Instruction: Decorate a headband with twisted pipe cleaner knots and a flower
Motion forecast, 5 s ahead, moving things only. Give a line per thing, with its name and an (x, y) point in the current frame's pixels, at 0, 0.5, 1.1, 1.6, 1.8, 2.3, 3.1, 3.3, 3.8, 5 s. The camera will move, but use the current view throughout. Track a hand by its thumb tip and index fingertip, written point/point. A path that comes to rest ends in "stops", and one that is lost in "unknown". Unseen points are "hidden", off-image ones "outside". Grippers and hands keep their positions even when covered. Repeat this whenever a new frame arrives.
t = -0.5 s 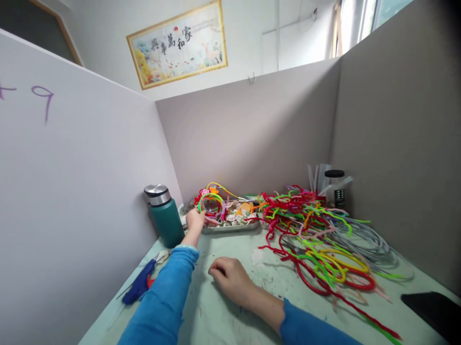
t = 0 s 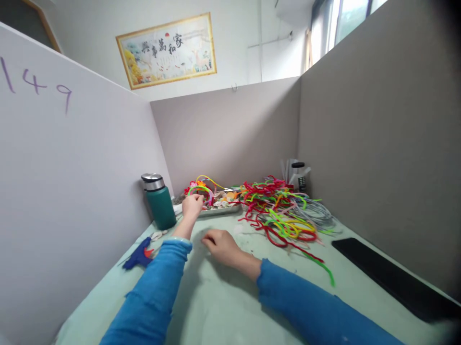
thin plain gray headband: hidden hidden hidden hidden hidden hidden hidden (308, 206) (287, 187) (248, 210)
left hand: (202, 197)/(203, 200) (228, 222)/(231, 228) (229, 227)/(229, 240) (237, 236)/(237, 240) (238, 234)/(237, 242) (243, 233)/(242, 242) (241, 236)/(240, 245) (241, 236)/(240, 246) (242, 235)/(241, 243) (239, 224)/(238, 228)
right hand: (206, 239)/(203, 243) (233, 227)/(229, 229) (270, 205)/(275, 204) (266, 212)/(270, 216) (276, 202)/(273, 207) (255, 208)/(255, 214) (312, 215)/(306, 214) (314, 210)/(310, 208) (295, 197)/(290, 195) (267, 216)/(272, 216)

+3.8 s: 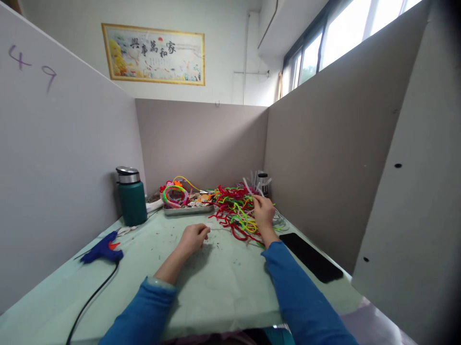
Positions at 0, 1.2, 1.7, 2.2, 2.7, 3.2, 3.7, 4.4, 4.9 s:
thin plain gray headband: (251, 192) (218, 208) (212, 202) (214, 201) (198, 197) (180, 211) (200, 207) (193, 205) (194, 207)
left hand: (211, 229)/(209, 237) (209, 219)/(208, 224) (210, 216)/(209, 221) (213, 217)/(214, 227) (194, 210)/(198, 219) (197, 211)/(201, 223) (193, 212)/(196, 221) (185, 214)/(189, 221) (184, 220)/(186, 227)
right hand: (256, 199)/(253, 198) (234, 215)/(238, 216) (231, 217)/(234, 224) (229, 222)/(235, 229) (252, 221)/(252, 220) (244, 205)/(245, 205) (258, 183)/(254, 179) (245, 204)/(245, 204) (230, 206)/(227, 210)

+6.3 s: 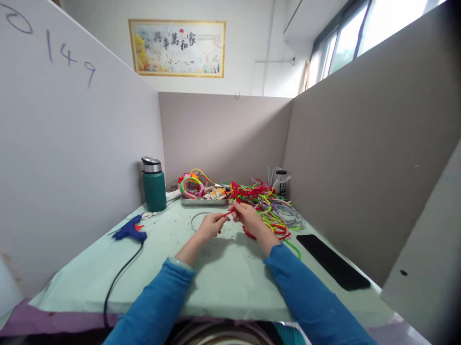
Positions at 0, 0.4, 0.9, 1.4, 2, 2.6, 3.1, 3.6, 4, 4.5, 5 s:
left hand: (227, 217)/(230, 222) (229, 221)/(231, 226) (225, 219)/(225, 225) (229, 222)/(227, 230) (227, 218)/(228, 223) (225, 228)/(226, 226) (224, 222)/(224, 220) (224, 215)/(225, 223) (227, 218)/(225, 225) (225, 225)/(223, 223) (224, 221)/(224, 221)
right hand: (235, 202)/(230, 210) (237, 202)/(233, 206) (236, 222)/(235, 224) (231, 208)/(225, 213) (238, 205)/(235, 208) (237, 205)/(234, 207) (223, 218)/(224, 220) (225, 215)/(227, 220) (227, 214)/(229, 219) stops

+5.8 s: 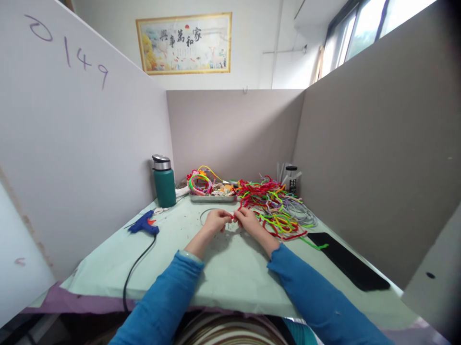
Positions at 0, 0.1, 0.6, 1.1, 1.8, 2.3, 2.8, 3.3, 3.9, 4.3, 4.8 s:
left hand: (231, 219)/(232, 219) (230, 219)/(232, 218) (233, 215)/(232, 217) (228, 212)/(226, 214) (230, 213)/(230, 213) (229, 215)/(232, 214) (232, 213)/(229, 217) (226, 209)/(222, 214) (228, 212)/(229, 212) (228, 212)/(230, 212) (234, 221)/(231, 225)

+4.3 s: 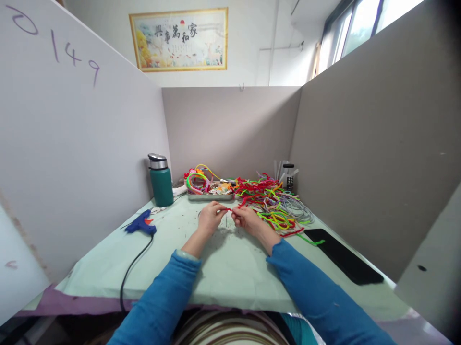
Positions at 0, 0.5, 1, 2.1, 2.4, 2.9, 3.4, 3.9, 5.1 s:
red pipe cleaner: (231, 210) (234, 211) (234, 210) (233, 211) (233, 211) (233, 211) (238, 210) (244, 208) (222, 228)
left hand: (226, 210)/(228, 210) (231, 219)/(229, 223) (231, 215)/(230, 215) (233, 214)/(231, 219) (231, 214)/(228, 218) (233, 215)/(232, 217) (236, 219)/(238, 224) (233, 221)/(236, 225) (233, 217)/(232, 221)
right hand: (232, 209)/(234, 214) (232, 209)/(234, 213) (229, 211)/(231, 216) (234, 204)/(234, 211) (233, 206)/(235, 212) (234, 204)/(234, 210) (243, 199)/(240, 204) (257, 193)/(256, 197) (232, 207)/(236, 212)

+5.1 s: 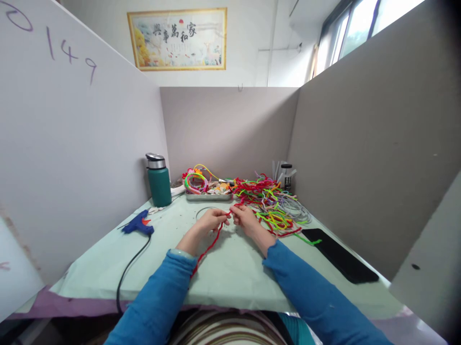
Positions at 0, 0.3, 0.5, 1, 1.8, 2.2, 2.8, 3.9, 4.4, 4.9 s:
red pipe cleaner: (220, 228) (218, 229) (215, 228) (214, 232) (212, 246) (213, 227) stops
right hand: (230, 207)/(234, 212) (233, 205)/(235, 209) (230, 207)/(234, 214) (234, 203)/(239, 212) (230, 208)/(234, 216) (236, 201)/(236, 207) (232, 206)/(236, 215) (229, 207)/(234, 216) (233, 206)/(237, 215) (230, 208)/(233, 214)

